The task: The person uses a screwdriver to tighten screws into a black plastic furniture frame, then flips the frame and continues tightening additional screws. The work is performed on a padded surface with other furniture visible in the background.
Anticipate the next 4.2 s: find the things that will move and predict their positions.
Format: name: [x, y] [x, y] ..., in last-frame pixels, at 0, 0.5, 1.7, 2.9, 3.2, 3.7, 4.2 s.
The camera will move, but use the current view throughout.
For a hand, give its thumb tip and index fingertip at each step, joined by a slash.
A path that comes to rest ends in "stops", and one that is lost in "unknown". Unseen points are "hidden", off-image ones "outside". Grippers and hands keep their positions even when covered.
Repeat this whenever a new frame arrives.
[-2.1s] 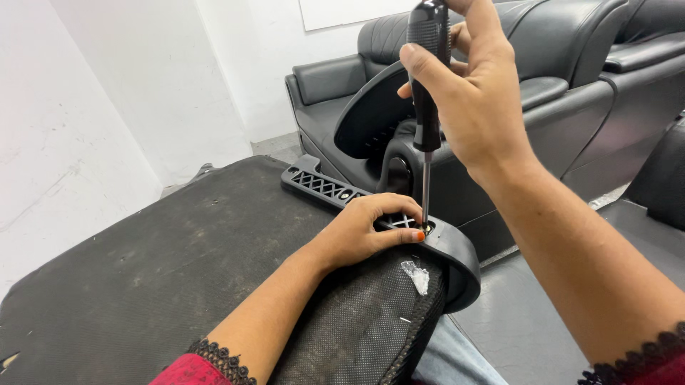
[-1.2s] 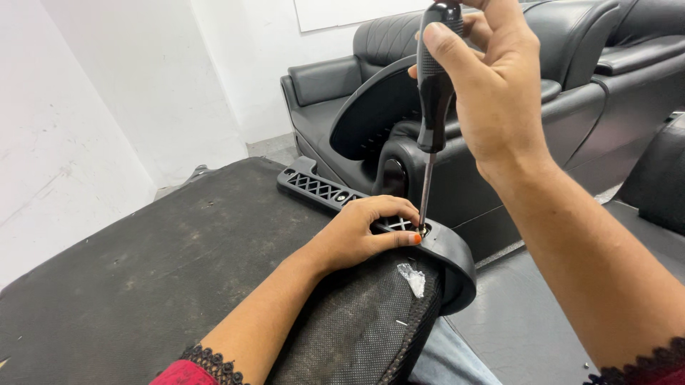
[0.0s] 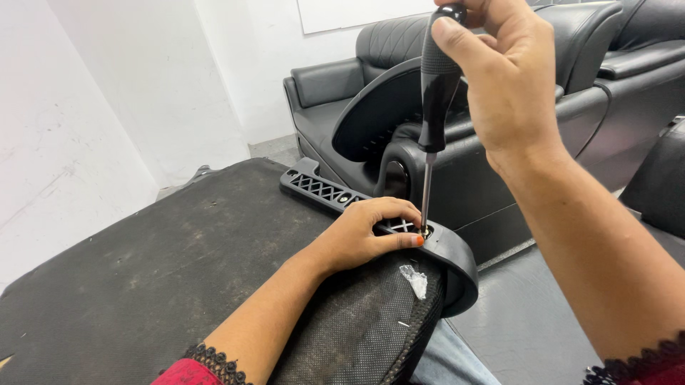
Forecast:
right hand: [439, 25]/[435, 9] [421, 33]/[445, 11] [427, 28]/outside [437, 25]/[459, 17] [442, 19]/outside [410, 38]/[428, 21] [402, 36]/[416, 10]

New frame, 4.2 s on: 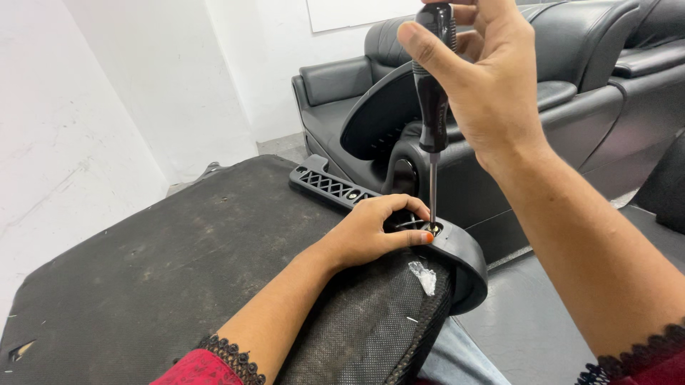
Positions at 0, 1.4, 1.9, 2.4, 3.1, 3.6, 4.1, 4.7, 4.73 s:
right hand: [414, 32]/[428, 7] [409, 37]/[429, 1] [416, 37]/[412, 4] [407, 38]/[411, 1] [417, 32]/[409, 0] [403, 60]/[424, 6] [409, 53]/[438, 4] [422, 47]/outside [415, 50]/outside

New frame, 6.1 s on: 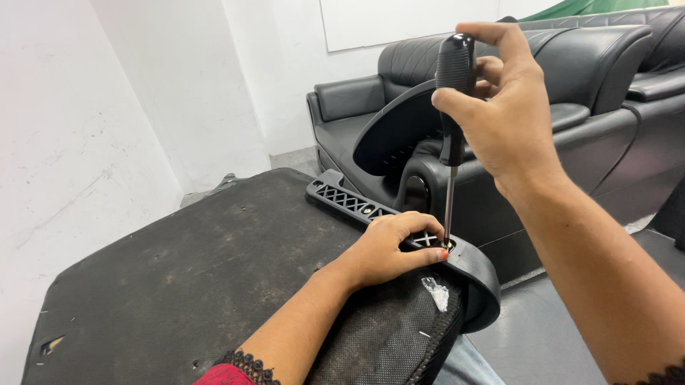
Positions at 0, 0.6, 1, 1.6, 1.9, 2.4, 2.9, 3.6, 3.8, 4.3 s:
black-handled screwdriver: [453, 139] [451, 140] [449, 139] [453, 139] [441, 141] [438, 142] [443, 142] [457, 139] stops
right hand: [437, 98]/[459, 33] [431, 79]/[456, 37] [434, 71]/[443, 30] [442, 58]/[440, 35] [437, 59]/[425, 33] [421, 72]/[430, 28] [416, 75]/[431, 40] [438, 68]/[453, 36] [432, 71]/[452, 33] [438, 76]/[457, 39]

